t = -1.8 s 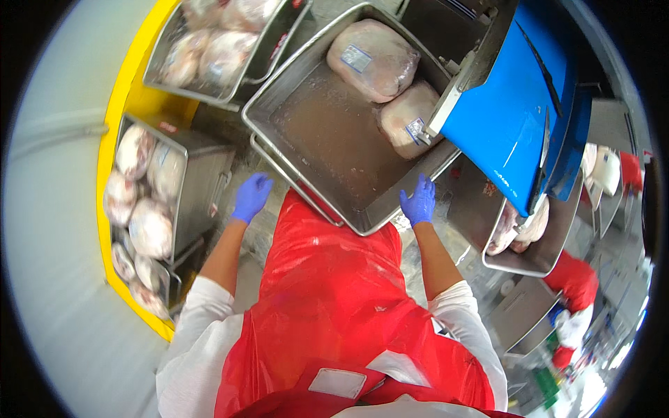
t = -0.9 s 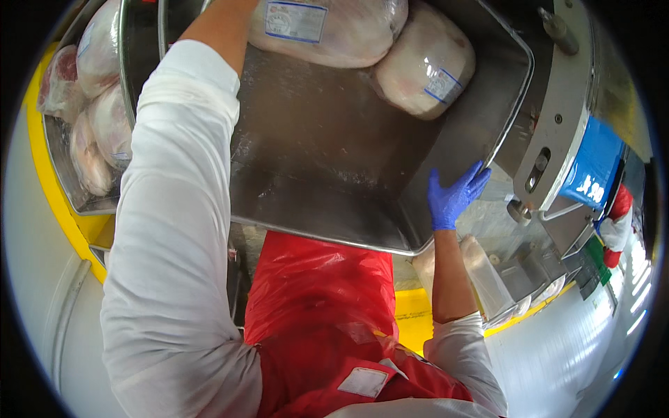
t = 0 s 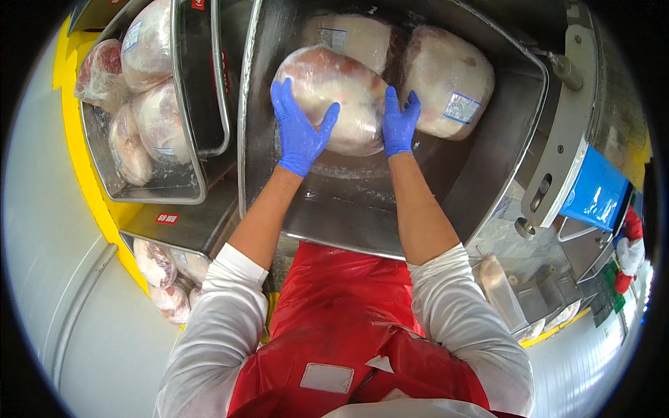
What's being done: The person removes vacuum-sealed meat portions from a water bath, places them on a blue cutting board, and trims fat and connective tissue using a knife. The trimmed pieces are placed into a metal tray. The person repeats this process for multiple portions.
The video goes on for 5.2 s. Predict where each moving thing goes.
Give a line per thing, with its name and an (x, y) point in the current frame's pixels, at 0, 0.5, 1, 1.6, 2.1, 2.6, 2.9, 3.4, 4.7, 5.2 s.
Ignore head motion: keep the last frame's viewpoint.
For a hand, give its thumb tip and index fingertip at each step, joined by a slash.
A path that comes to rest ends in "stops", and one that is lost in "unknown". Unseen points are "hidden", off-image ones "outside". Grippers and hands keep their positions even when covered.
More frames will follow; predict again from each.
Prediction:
large raw ham portion: (332, 100) (329, 136) (328, 147) (321, 142) (341, 153) (349, 150) (359, 167) (366, 172) (334, 147) (341, 152)
clear plastic wrap: (332, 100) (329, 136) (328, 147) (327, 152) (345, 190) (356, 184) (351, 187) (347, 191) (311, 168) (319, 164)
left hand: (335, 106)/(290, 80) (347, 123)/(320, 100) (333, 125)/(330, 121) (327, 169)/(323, 169) (366, 278)/(368, 275) (386, 189)/(390, 166) (340, 152)/(337, 142) (289, 207)/(296, 203) (245, 205)/(251, 204) (250, 148)/(257, 147)
right hand: (387, 89)/(405, 90) (342, 149)/(351, 131) (354, 158)/(366, 150) (343, 167)/(360, 143) (337, 205)/(335, 196) (342, 248)/(342, 244) (345, 247)/(341, 237) (369, 240)/(374, 222) (383, 137)/(390, 135) (397, 191)/(398, 188)

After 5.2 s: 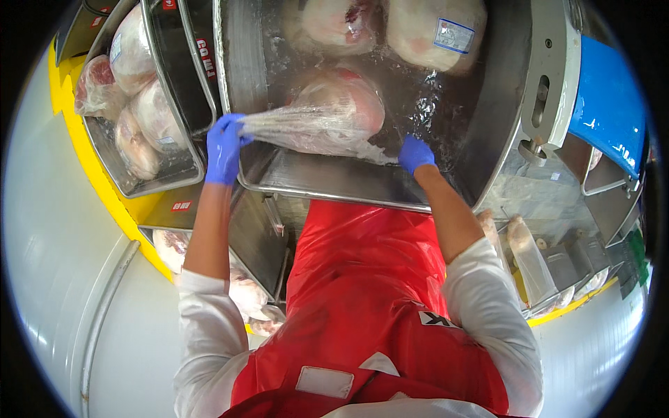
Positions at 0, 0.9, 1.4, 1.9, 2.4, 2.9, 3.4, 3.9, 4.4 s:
large raw ham portion: (334, 111) (384, 109) (403, 114) (401, 109) (411, 131) (398, 124) (395, 120) (377, 151) (379, 119)
clear plastic wrap: (314, 125) (375, 129) (388, 140) (398, 123) (417, 182) (376, 213) (418, 178) (374, 196) (341, 153)
blue and white label: hidden (371, 127) (389, 133) hidden hidden hidden (310, 73) stops
left hand: (240, 120)/(247, 117) (381, 188)/(398, 173) (397, 205)/(406, 192) (399, 155)/(401, 130) (419, 216)/(419, 208) (369, 287)/(368, 278) (422, 171)/(414, 146) (395, 225)/(401, 220) (347, 159)/(347, 157)
right hand: (405, 147)/(406, 144) (399, 132)/(405, 128) (404, 146)/(401, 126) (398, 149)/(399, 147) (430, 217)/(434, 197) (397, 174)/(395, 159) (425, 189)/(430, 189) (435, 213)/(439, 161) (440, 130)/(438, 129)

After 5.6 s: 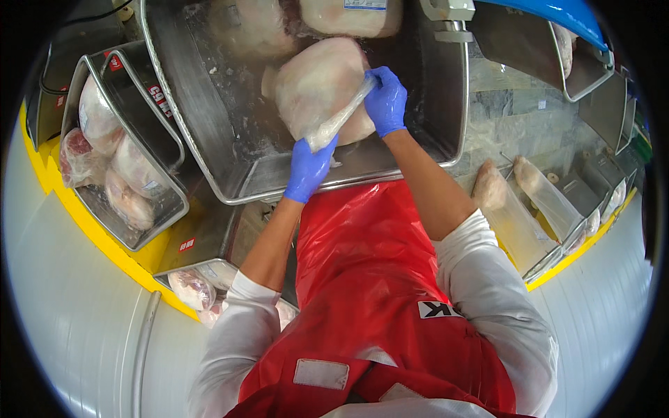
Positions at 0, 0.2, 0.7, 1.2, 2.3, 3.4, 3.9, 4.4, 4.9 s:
large raw ham portion: (324, 91) (314, 90) (296, 89) (311, 91) (346, 106) (333, 102) (344, 98) (324, 97) (323, 118)
clear plastic wrap: (334, 121) (330, 113) (286, 111) (314, 128) (301, 195) (285, 195) (312, 139) (332, 131) (307, 197)
left hand: (336, 137)/(333, 133) (330, 129)/(329, 135) (287, 103)/(283, 94) (284, 131)/(280, 130) (284, 224)/(271, 209) (270, 218)/(272, 199) (329, 135)/(318, 123) (339, 169)/(337, 158) (307, 251)/(302, 239)
right hand: (369, 75)/(370, 73) (359, 60)/(361, 54) (312, 145)/(315, 127) (362, 160)/(367, 160) (358, 192)/(351, 180) (378, 101)/(380, 104) (320, 197)/(319, 193) (371, 128)/(369, 120) (371, 167)/(357, 142)

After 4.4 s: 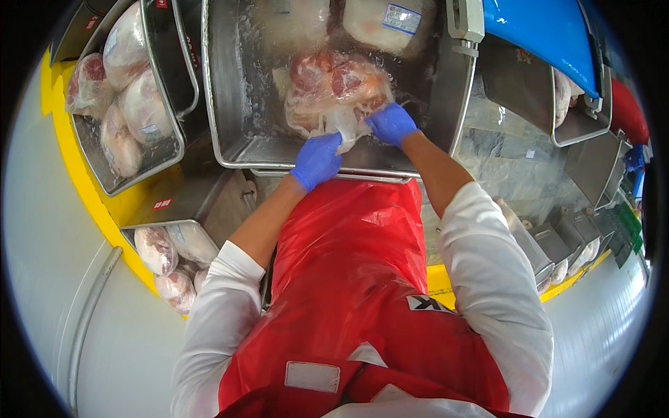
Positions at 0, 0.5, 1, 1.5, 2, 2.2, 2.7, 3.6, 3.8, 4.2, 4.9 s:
large raw ham portion: (339, 92) (336, 105) (331, 103) (345, 102) (354, 110) (348, 113) (351, 103) (335, 95) (337, 110) (329, 111) (316, 99)
clear plastic wrap: (337, 123) (301, 171) (302, 172) (341, 127) (335, 145) (324, 139) (330, 118) (328, 139) (326, 162) (333, 154) (363, 136)
left hand: (334, 157)/(335, 147) (289, 222)/(288, 208) (289, 221)/(291, 206) (337, 167)/(341, 152) (333, 170)/(332, 157) (312, 162)/(309, 150) (313, 142)/(309, 133) (311, 156)/(310, 150) (331, 196)/(331, 181) (334, 170)/(316, 141) (335, 153)/(336, 144)
right hand: (371, 131)/(371, 124) (364, 163)/(358, 137) (369, 134)/(371, 129) (331, 178)/(332, 169) (381, 99)/(386, 100) (370, 103)/(371, 105) (391, 33)/(388, 38) (396, 124)/(403, 122) (385, 130)/(389, 111) (338, 163)/(341, 149) (381, 148)/(392, 110)

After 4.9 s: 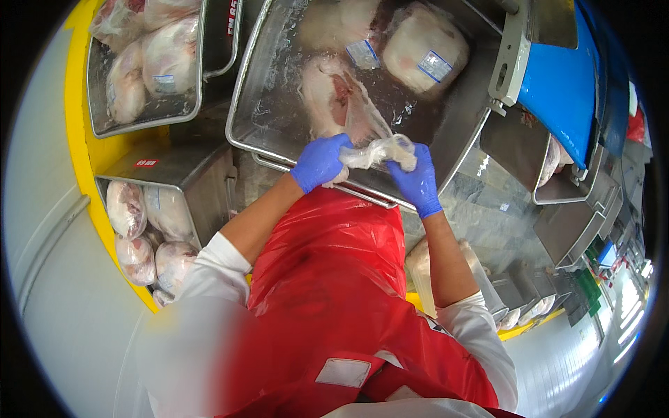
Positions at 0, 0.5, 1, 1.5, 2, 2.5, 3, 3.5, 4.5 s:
large raw ham portion: (343, 104) (345, 96) (359, 107) (367, 115) (382, 111) (345, 108) (340, 99) (329, 98) (338, 105)
clear plastic wrap: (374, 152) (317, 170) (358, 130) (353, 162) (349, 139) (334, 183) (342, 142) (324, 138) (337, 154)
left hand: (344, 159)/(346, 152) (312, 165)/(315, 150) (350, 96)/(326, 79) (345, 157)/(348, 159) (356, 162)/(355, 149) (329, 208)/(330, 202) (325, 139)/(345, 104) (321, 170)/(320, 160) (331, 134)/(335, 139)
right hand: (388, 167)/(406, 136) (327, 161)/(330, 156) (358, 144)/(360, 139) (377, 166)/(377, 161) (348, 161)/(345, 150) (384, 93)/(393, 95) (342, 186)/(340, 185) (352, 76)/(359, 61) (348, 152)/(346, 146)

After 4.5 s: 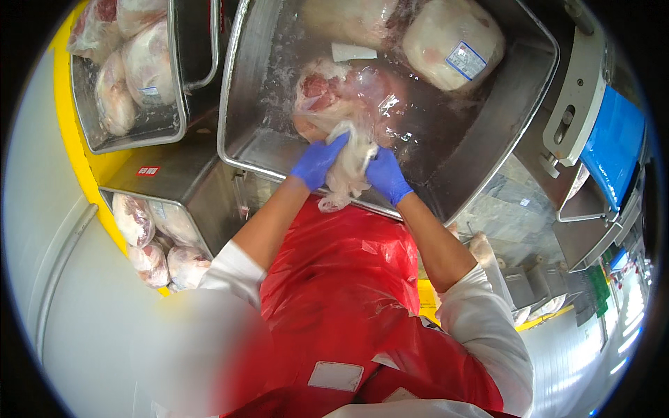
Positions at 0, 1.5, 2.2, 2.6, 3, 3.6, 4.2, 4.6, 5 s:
large raw ham portion: (349, 104) (382, 115) (378, 120) (369, 116) (340, 97) (319, 97) (328, 91) stops
clear plastic wrap: (349, 162) (351, 190) (356, 171) (337, 149) (349, 136) (405, 147) (278, 124) (291, 108) (321, 116)
blue and white label: (353, 51) hidden hidden (442, 106) hidden hidden hidden hidden (351, 90)
left hand: (341, 140)/(346, 143) (341, 191)/(348, 184) (360, 143)/(365, 147) (333, 127)/(336, 128) (344, 125)/(346, 117) (369, 151)/(365, 129) (264, 112)/(259, 105) (280, 86)/(277, 80) (315, 95)/(318, 91)
right hand: (361, 160)/(359, 151) (393, 147)/(384, 153) (368, 172)/(369, 169) (433, 103)/(427, 107) (401, 81)/(392, 83) (385, 80)/(373, 79) (389, 82)/(384, 86) (351, 76)/(355, 69) (354, 88)/(350, 76)

